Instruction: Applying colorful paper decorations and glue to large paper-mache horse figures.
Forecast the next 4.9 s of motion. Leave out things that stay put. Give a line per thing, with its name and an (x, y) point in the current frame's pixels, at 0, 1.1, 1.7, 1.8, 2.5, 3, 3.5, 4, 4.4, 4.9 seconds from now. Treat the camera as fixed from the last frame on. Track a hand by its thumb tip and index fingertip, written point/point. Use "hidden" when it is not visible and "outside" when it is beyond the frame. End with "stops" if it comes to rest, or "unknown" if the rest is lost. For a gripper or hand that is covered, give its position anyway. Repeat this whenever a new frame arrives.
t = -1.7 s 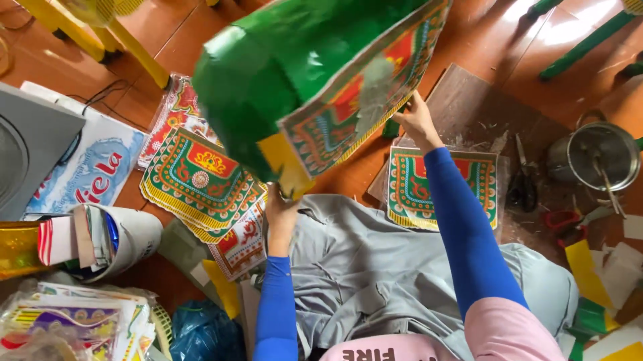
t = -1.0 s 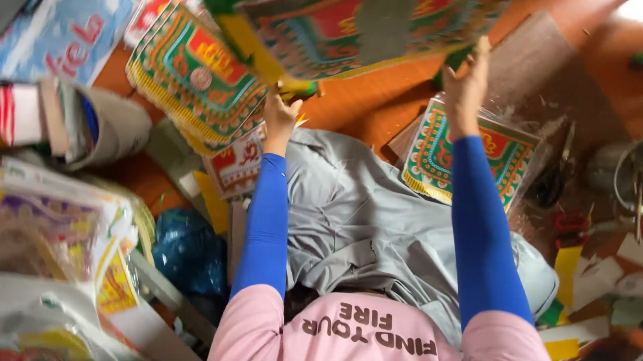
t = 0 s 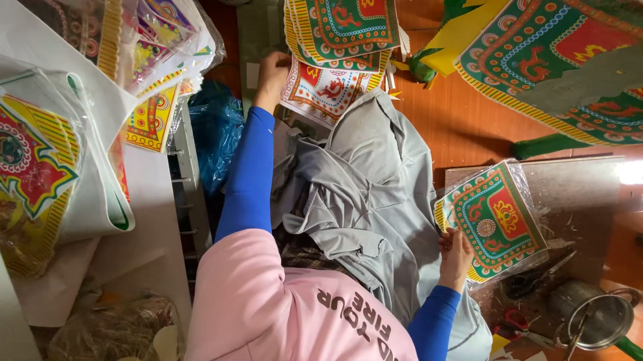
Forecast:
small pink ornate paper cutout with white back: hidden (272, 59) (476, 215) (474, 227) (476, 227) (481, 229) (476, 221) (474, 217) (469, 214) (469, 214)
wooden-handled glue brush: hidden hidden hidden hidden outside outside (576, 343) (527, 239) (482, 248) (466, 279)
left hand: (289, 65)/(291, 59) (277, 71)/(269, 75) (441, 236)/(457, 233) (452, 256)/(467, 247) (445, 223)/(445, 224) (458, 224)/(458, 226) (446, 221)/(454, 219) (443, 216)/(445, 217) (441, 212)/(443, 217) (440, 211)/(442, 215)
right hand: (462, 230)/(450, 229) (437, 229)/(429, 227) (444, 230)/(449, 216) (462, 237)/(463, 225) (555, 318)/(565, 315) outside (531, 345)/(526, 333) (487, 267)/(500, 251) (447, 277)/(457, 264) (433, 310)/(443, 293)

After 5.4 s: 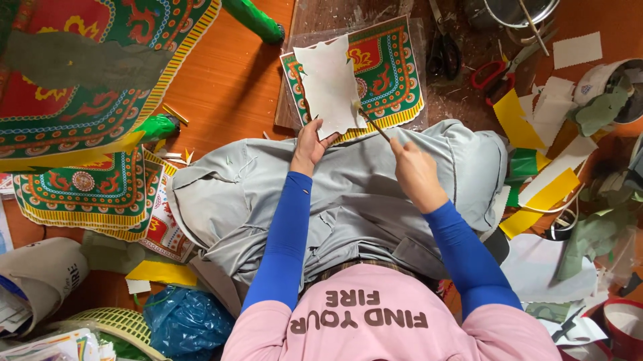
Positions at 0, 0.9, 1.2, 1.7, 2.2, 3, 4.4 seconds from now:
small pink ornate paper cutout with white back: (330, 86) (327, 85) (329, 88) (324, 86) (328, 88) (334, 94) outside
wooden-handled glue brush: (377, 127) (329, 92) (339, 126) (318, 91) (360, 106) outside outside
left hand: (319, 119)/(325, 114) (318, 120)/(325, 114) (318, 122)/(325, 118) (316, 121)/(324, 115) (317, 121)/(325, 114) (313, 112)/(316, 95) outside
right hand: (403, 154)/(393, 138) (360, 123)/(345, 106) (380, 144)/(363, 135) (358, 120)/(346, 107) (389, 132)/(375, 115) (361, 94)/(358, 60) outside

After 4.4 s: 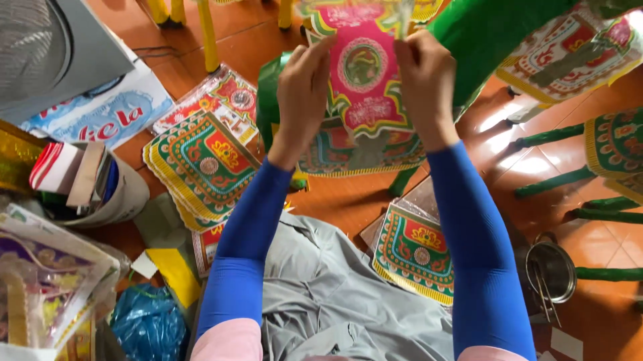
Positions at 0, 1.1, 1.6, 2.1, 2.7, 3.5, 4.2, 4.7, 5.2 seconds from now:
green paper-mache horse: (387, 115) (387, 115) (387, 115) (387, 115) (387, 115) (387, 115) (365, 92) (350, 90) (398, 82)
small pink ornate paper cutout with white back: (363, 66) (352, 51) (358, 51) (368, 45) (383, 71) stops
left hand: (328, 56)/(332, 39) (357, 95)/(333, 45) (353, 118)/(335, 44) (350, 123)/(338, 44) (344, 124)/(337, 47) (335, 134)/(332, 56) (418, 177)/(413, 159) (385, 204)/(382, 194) (363, 192)/(362, 180)
right hand: (400, 41)/(405, 48) (386, 51)/(389, 45) (332, 16)/(330, 20) (356, 31)/(373, 38) (389, 105)/(400, 68) (419, 142)/(418, 105) (433, 273)/(430, 263) (403, 142)/(402, 135) (401, 153)/(407, 161)

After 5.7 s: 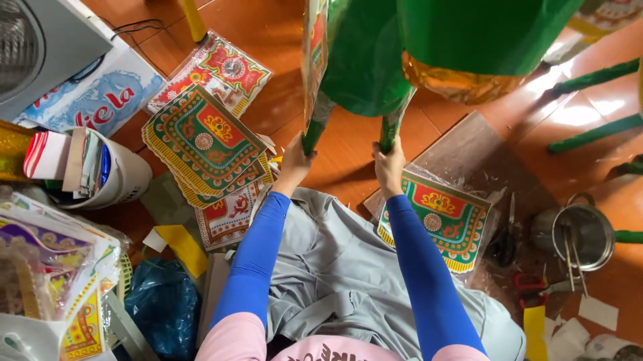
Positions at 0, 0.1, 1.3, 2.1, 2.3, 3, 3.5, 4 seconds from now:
green paper-mache horse: (387, 50) (388, 54) (415, 62) (443, 53) (447, 54) (430, 69) (353, 68) (353, 68)
left hand: (315, 151)/(308, 136) (315, 151)/(307, 134) (313, 142)/(310, 133) (321, 151)/(315, 138) (321, 150)/(315, 137) (324, 159)/(300, 144) (387, 315)/(398, 306) (401, 349)/(418, 350)
right hand: (374, 142)/(382, 140) (376, 143)/(386, 135) (346, 159)/(349, 155) (287, 102)/(285, 93) (285, 100)/(282, 90) (343, 211)/(342, 204) (404, 338)/(409, 322) outside

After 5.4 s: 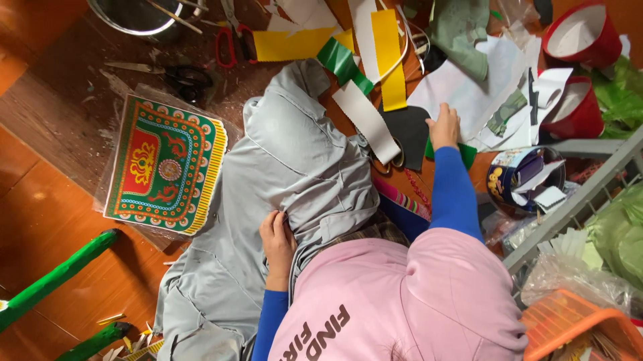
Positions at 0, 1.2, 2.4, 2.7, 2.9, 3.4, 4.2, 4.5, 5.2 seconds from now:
wooden-handled glue brush: hidden hidden (196, 39) (238, 100) (209, 101) (192, 135) (182, 190) (177, 185) (254, 194)
large red flowered paper cutout with white back: (467, 95) (201, 149) (145, 202) (140, 210) (144, 209) (147, 213) (148, 211) (149, 212) (149, 219)
left hand: (284, 222)/(282, 211) (245, 217)/(212, 195) (186, 227)/(187, 211) (186, 224)/(188, 209) (188, 223)/(192, 208) (190, 224)/(192, 208) (193, 225)/(195, 210) (193, 225)/(193, 210) (182, 241)/(189, 210)
right hand: (427, 121)/(439, 105) (227, 194)/(222, 195) (207, 70)/(196, 69) (235, 122)/(221, 122) (203, 131)/(188, 132) (200, 164)/(181, 166) (182, 212)/(162, 221) (175, 215)/(159, 218) (251, 218)/(235, 220)

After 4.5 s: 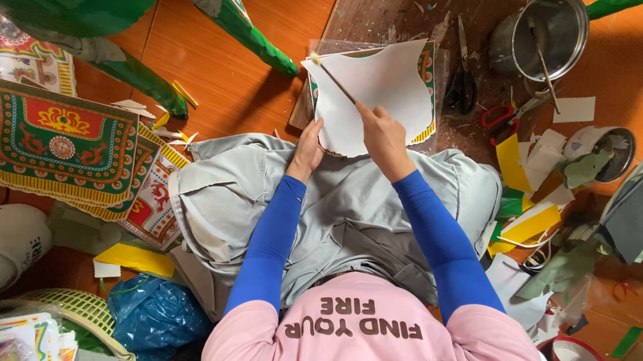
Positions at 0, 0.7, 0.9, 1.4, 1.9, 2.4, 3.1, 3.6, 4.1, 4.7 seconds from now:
wooden-handled glue brush: (336, 80) (348, 160) (424, 137) (462, 65) (504, 102) (513, 79) stops
large red flowered paper cutout with white back: (372, 95) (372, 100) (371, 98) (380, 96) (380, 100) (390, 101) (399, 99) (395, 95) (320, 127) (277, 129)
left hand: (320, 118)/(331, 112) (301, 112)/(332, 109) (302, 111)/(333, 108) (311, 104)/(337, 104) (329, 116)/(335, 102) (353, 127)/(346, 106) (357, 130)/(355, 104) (330, 100)/(336, 93) (305, 62)/(326, 55) (148, 104)/(154, 90)
right hand: (366, 118)/(358, 102) (382, 192)/(372, 176) (452, 178)/(442, 161) (476, 96)/(473, 93) (531, 148)/(525, 140) (396, 99)/(389, 83) (345, 86)/(356, 69) (366, 95)/(364, 86) (331, 182)/(323, 166) (376, 133)/(369, 119)

